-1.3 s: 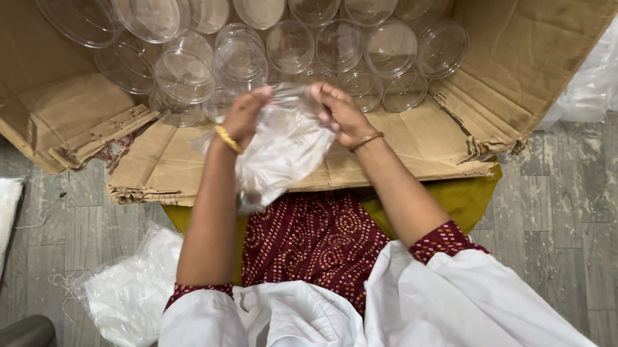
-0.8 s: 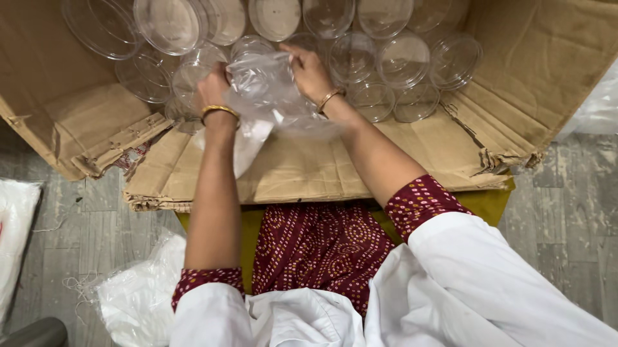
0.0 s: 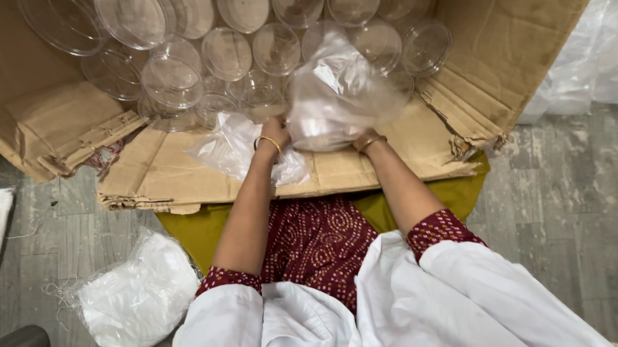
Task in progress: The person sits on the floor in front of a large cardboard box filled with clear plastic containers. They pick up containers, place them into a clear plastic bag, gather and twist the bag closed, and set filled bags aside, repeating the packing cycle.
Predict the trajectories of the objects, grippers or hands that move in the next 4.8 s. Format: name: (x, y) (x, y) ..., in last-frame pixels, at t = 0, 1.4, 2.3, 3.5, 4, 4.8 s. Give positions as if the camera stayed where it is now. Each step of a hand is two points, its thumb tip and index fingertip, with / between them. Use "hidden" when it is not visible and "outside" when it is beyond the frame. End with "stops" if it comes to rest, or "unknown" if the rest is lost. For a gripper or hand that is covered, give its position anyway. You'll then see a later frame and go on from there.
crumpled clear plastic bag: (241, 149) (204, 154) (209, 139) stops
clear round plastic container: (378, 46) (378, 46) (378, 46) (374, 44) (374, 43) (311, 115)
clear round plastic container: (172, 83) (172, 83) (181, 64) (262, 103) (262, 103) (288, 117)
left hand: (296, 113)/(296, 113) (223, 137)/(218, 139) (178, 66)/(146, 54) (256, 105)/(255, 101) (247, 106)/(251, 103) (279, 120)/(280, 89)
right hand: (326, 118)/(326, 119) (568, 42)/(557, 41) (346, 103)/(345, 76) (350, 66)/(378, 10) (344, 60)/outside (299, 146)/(306, 79)

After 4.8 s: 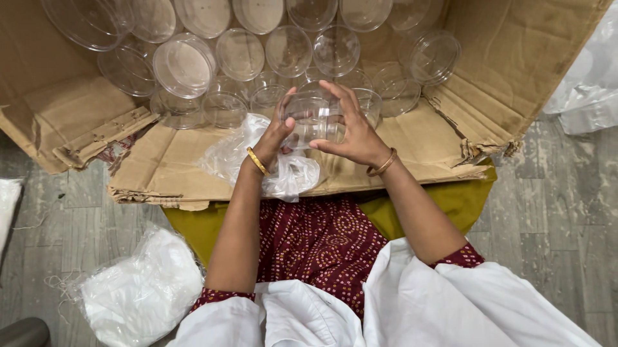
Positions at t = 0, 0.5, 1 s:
clear round plastic container: (325, 118) (324, 120) (337, 60)
clear round plastic container: (300, 119) (301, 122) (329, 71)
left hand: (292, 121)/(292, 91) (293, 126)/(293, 93) (285, 113)/(280, 81)
right hand: (311, 148)/(321, 82) (309, 154)/(311, 91) (329, 100)/(336, 47)

